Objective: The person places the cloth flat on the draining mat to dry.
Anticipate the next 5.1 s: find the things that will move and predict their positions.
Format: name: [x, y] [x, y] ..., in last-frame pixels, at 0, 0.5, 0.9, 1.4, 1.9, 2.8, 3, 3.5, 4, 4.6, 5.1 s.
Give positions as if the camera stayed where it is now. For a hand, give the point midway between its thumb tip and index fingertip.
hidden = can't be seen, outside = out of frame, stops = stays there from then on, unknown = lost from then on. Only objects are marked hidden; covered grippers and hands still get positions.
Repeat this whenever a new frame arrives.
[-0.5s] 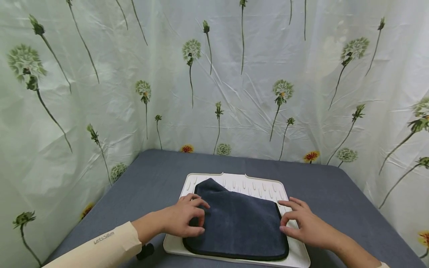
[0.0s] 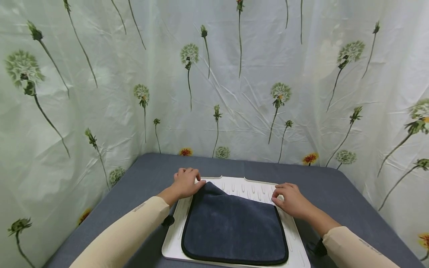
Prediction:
left hand: [201, 184] [204, 186] [205, 194] [204, 198] [197, 186] [192, 185] [193, 185] [201, 188] [200, 193] stops
right hand: [271, 204] [261, 206] [262, 214] [265, 217] [268, 202] [266, 200] [270, 194] [263, 201] [254, 209] [256, 206] [262, 195]

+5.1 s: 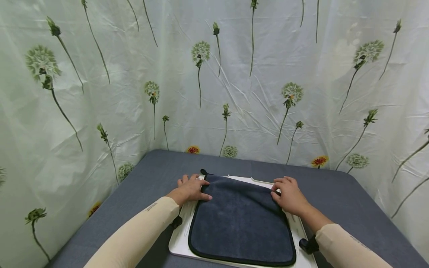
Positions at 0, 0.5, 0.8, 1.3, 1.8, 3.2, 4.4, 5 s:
left hand: [207, 192] [207, 192] [207, 192] [208, 188] [201, 180] [201, 179] [200, 222] [198, 255]
right hand: [271, 196] [271, 194] [267, 200] [270, 196] [272, 204] [275, 187] [283, 242] outside

